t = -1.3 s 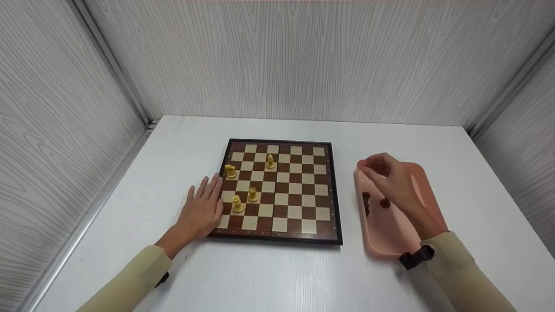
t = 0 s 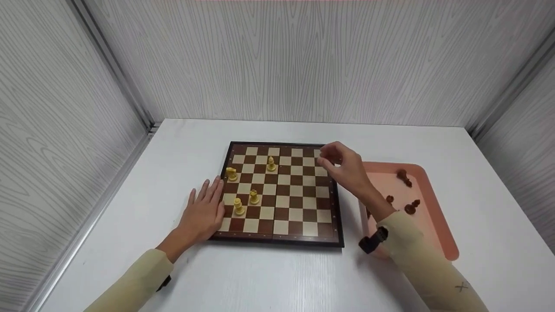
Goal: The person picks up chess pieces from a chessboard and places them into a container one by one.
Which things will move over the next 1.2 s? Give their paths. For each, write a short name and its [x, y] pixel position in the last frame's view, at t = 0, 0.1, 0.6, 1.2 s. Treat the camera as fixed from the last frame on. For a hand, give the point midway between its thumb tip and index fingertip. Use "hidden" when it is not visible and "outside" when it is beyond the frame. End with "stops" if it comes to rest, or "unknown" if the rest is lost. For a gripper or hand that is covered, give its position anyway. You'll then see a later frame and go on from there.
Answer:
right hand: [316, 152] [313, 151] [300, 151] [287, 152]

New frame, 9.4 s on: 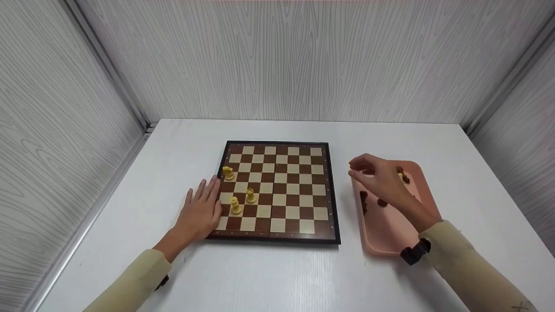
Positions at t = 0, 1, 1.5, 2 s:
right hand: [345, 165] [303, 163] [280, 162] [269, 163]

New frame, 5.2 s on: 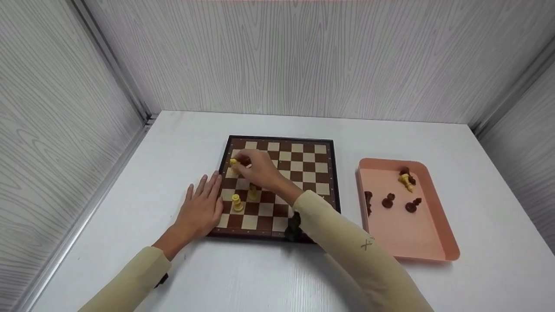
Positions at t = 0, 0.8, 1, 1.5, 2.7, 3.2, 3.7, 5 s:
cream chess knight: [234, 166] [260, 163] [265, 165] [279, 165] [328, 173] [357, 170] [377, 170] [384, 212]
right hand: [229, 160] [254, 157] [259, 158] [273, 159] [322, 165] [353, 163] [374, 163] [384, 172]

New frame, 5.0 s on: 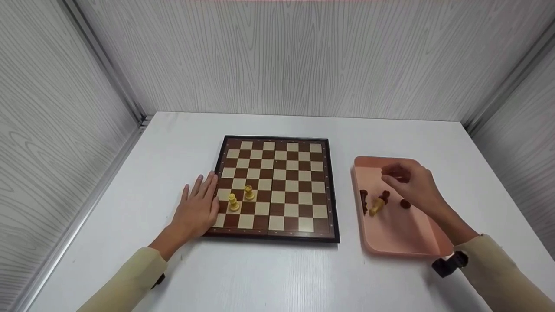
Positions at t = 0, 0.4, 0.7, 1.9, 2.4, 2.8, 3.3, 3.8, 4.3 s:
right hand: [378, 169] [374, 170] [367, 171] [326, 168] [309, 167] [292, 168] [268, 172] [255, 175] [244, 183]

